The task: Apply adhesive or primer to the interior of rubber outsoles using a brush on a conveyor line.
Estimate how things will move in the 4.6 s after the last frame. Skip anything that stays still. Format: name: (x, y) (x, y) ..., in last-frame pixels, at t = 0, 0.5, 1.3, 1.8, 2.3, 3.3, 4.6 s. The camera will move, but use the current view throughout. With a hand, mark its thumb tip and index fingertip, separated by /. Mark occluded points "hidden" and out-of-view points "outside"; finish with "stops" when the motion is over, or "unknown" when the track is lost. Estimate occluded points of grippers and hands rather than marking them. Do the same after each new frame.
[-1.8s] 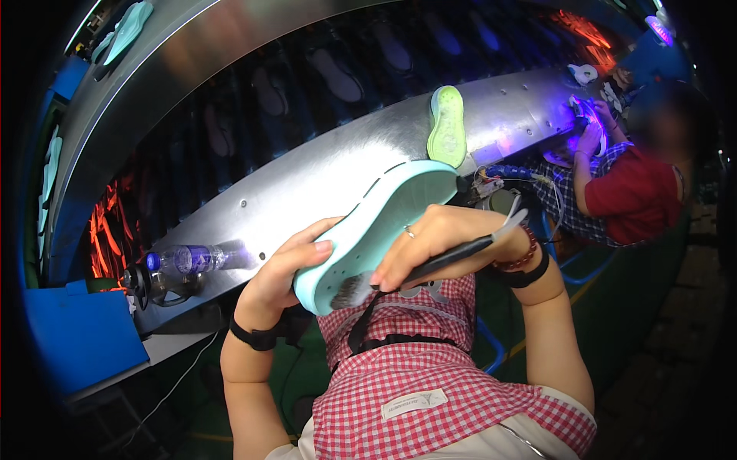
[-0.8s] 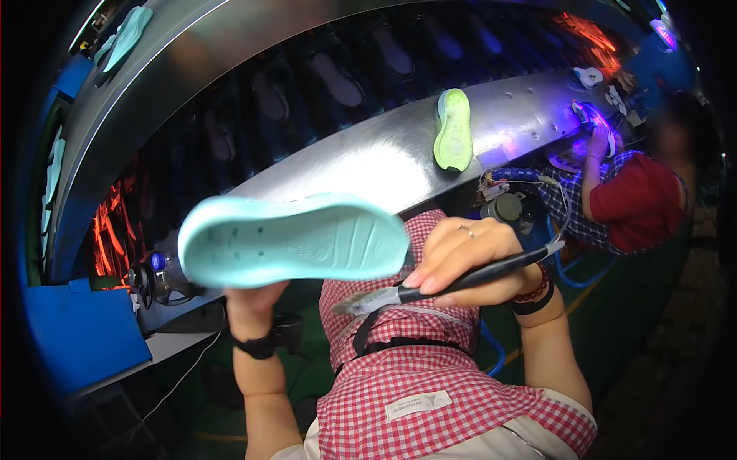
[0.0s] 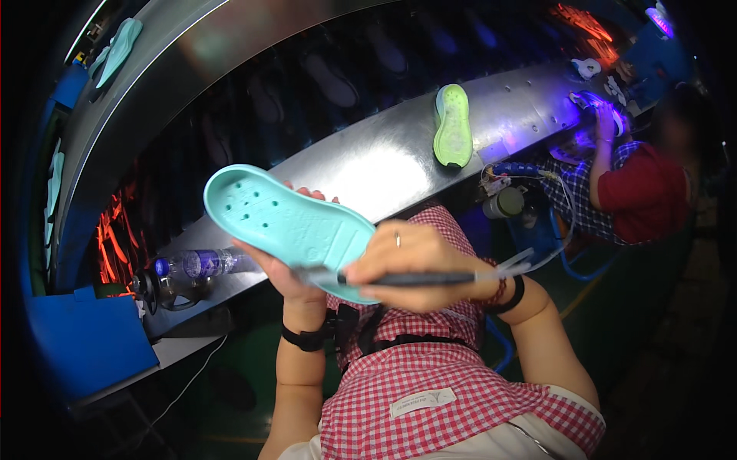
black-handled glue brush with feed tube: (386, 278) (400, 248) (387, 273) (404, 308) (421, 276) (405, 213) (446, 165)
turquoise outsole with black toe tab: (294, 230) (266, 221) (269, 168) (298, 163) (373, 232) (355, 205) hidden
left hand: (233, 240)/(288, 186) (195, 243)/(249, 175) (223, 239)/(267, 177) (239, 209)/(288, 173) (318, 230)/(348, 227) (304, 227)/(337, 209) outside
right hand: (374, 292)/(361, 279) (398, 266)/(385, 252) (376, 294)/(356, 281) (394, 331)/(379, 325) (422, 289)/(405, 291) (397, 229)/(383, 216) (455, 162)/(446, 155)

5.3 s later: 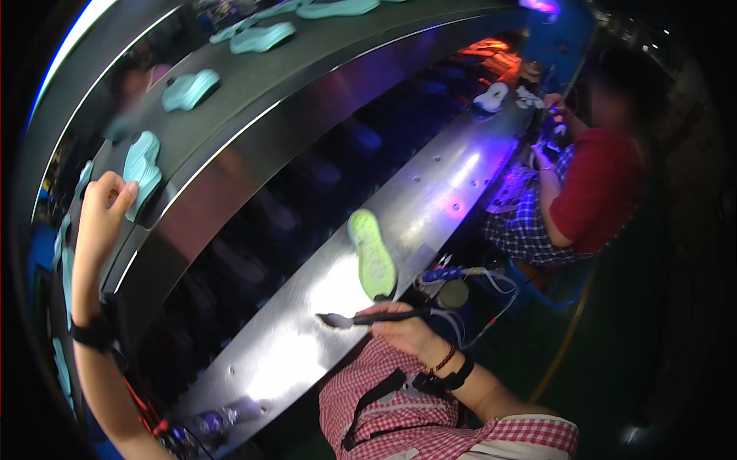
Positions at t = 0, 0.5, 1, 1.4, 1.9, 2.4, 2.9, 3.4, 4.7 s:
black-handled glue brush with feed tube: (372, 317) (372, 321) (294, 353) (327, 412) (317, 423) (331, 437) (323, 416) (330, 427) (319, 404)
turquoise outsole with black toe tab: (140, 168) (205, 347) (297, 392) (276, 386) (290, 401) (245, 413) (236, 410) (290, 374) (275, 398)
left hand: (129, 190)/(122, 197) (198, 399)/(224, 350) (254, 392)/(283, 364) (240, 394)/(256, 366) (244, 404)/(264, 375) (212, 428)/(222, 388) (201, 430)/(211, 385) (256, 409)/(278, 384) (228, 399)/(254, 367)
right hand: (373, 325)/(364, 311) (376, 325)/(367, 311) (291, 360)/(283, 350) (327, 415)/(312, 413) (318, 438)/(302, 432) (333, 449)/(316, 447) (323, 424)/(308, 416) (333, 437)/(316, 434) (321, 416)/(306, 406)

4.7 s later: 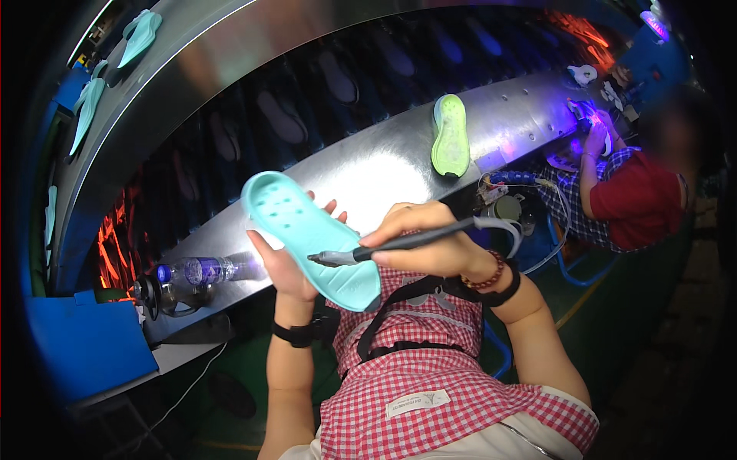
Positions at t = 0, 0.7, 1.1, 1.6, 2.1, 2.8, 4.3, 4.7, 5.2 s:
black-handled glue brush with feed tube: (387, 245) (368, 279) (406, 302) (376, 271) (379, 274) (405, 278) (425, 173) (461, 190) (451, 190)
turquoise outsole with black toe tab: (311, 240) (299, 243) (266, 246) (279, 199) (265, 178) (340, 184) (349, 223) (246, 122) (173, 14)
left hand: (248, 231)/(304, 192) (237, 246)/(292, 192) (194, 267)/(244, 195) (241, 247)/(283, 197) (221, 241)/(270, 180) (271, 220)/(313, 198) (309, 232)/(342, 224) (175, 155)/(243, 114) outside
right hand: (383, 263)/(370, 243) (359, 293)/(347, 280) (390, 316)/(378, 306) (368, 282)/(357, 267) (372, 293)/(355, 279) (403, 297)/(393, 286) (414, 175)/(410, 166) (473, 189)/(456, 178) (456, 193)/(445, 183)

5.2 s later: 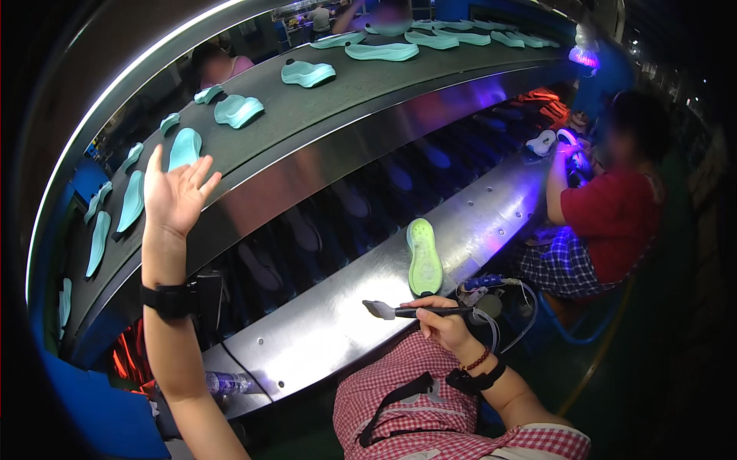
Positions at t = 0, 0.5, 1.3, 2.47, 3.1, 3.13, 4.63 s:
black-handled glue brush with feed tube: (415, 312) (415, 311) (428, 302) (357, 333) (363, 354) (364, 365) (383, 358)
turquoise outsole with black toe tab: (238, 110) (242, 107) (260, 255) (340, 361) (333, 361) (332, 361) (350, 375)
left hand: (160, 145)/(196, 161) (242, 118)/(233, 90) (243, 306)/(261, 276) (288, 352)/(325, 330) (282, 355)/(314, 330) (281, 355)/(313, 330) (287, 351)/(288, 332)
right hand: (419, 312)/(409, 306) (418, 311)/(409, 307) (435, 306)/(427, 291) (348, 351)/(340, 341) (359, 365)/(350, 356) (364, 374)/(354, 364) (389, 360)/(380, 352)

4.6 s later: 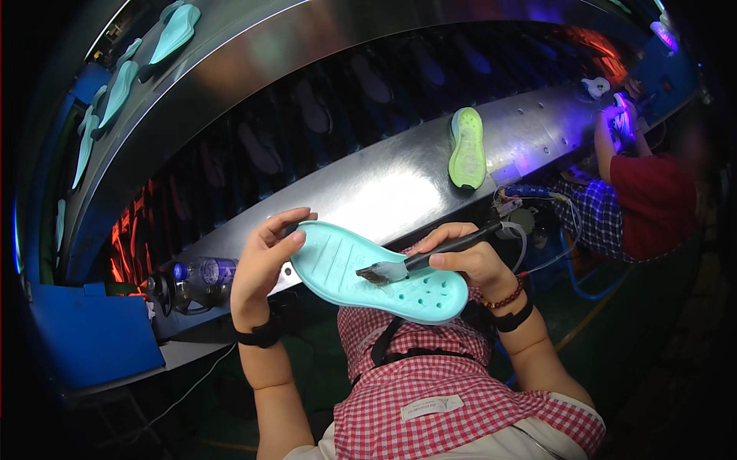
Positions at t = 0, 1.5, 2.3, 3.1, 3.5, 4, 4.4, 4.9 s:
black-handled glue brush with feed tube: (424, 258) (430, 260) (412, 246) (415, 243) (422, 262) (423, 265) (452, 282) (455, 271)
turquoise outsole with black toe tab: (374, 274) (369, 265) (350, 230) (299, 224) (291, 211) (337, 181) (404, 223) (381, 248)
left hand: (303, 236)/(306, 211) (290, 218)/(293, 219) (276, 232)/(346, 188) (230, 257)/(286, 180) (215, 261)/(276, 167) (287, 240)/(339, 204) (356, 230)/(385, 225) (335, 255)/(366, 246)
right hand: (432, 261)/(421, 249) (430, 271)/(418, 256) (408, 253)/(400, 239) (407, 258)/(395, 238) (415, 282)/(402, 265) (416, 284)/(401, 269) (447, 297)/(433, 292) (460, 283)/(443, 277)

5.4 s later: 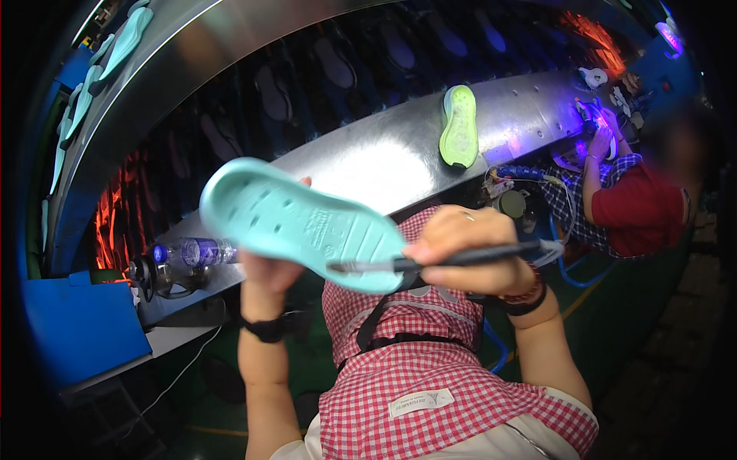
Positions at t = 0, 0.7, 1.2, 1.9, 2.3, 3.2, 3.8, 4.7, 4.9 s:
black-handled glue brush with feed tube: (428, 260) (400, 241) (389, 305) (426, 253) (388, 238) (376, 275) (396, 327) (422, 300) (420, 289)
turquoise outsole with black toe tab: (305, 227) (322, 233) (293, 217) (290, 209) (267, 197) (267, 173) (269, 168) (366, 246) (363, 250)
left hand: (233, 209)/(294, 187) (255, 218)/(313, 178) (226, 224)/(274, 171) (227, 214)/(279, 160) (201, 212)/(262, 161) (217, 232)/(268, 173) (207, 227)/(267, 171) (318, 248)/(346, 236) (315, 248)/(343, 236)
right hand: (425, 279)/(417, 256) (388, 251)/(379, 233) (395, 324)/(379, 308) (417, 263)/(407, 243) (397, 246)/(385, 230) (366, 289)/(355, 273) (386, 340)/(377, 333) (417, 306)/(400, 310) (424, 297)/(405, 298)

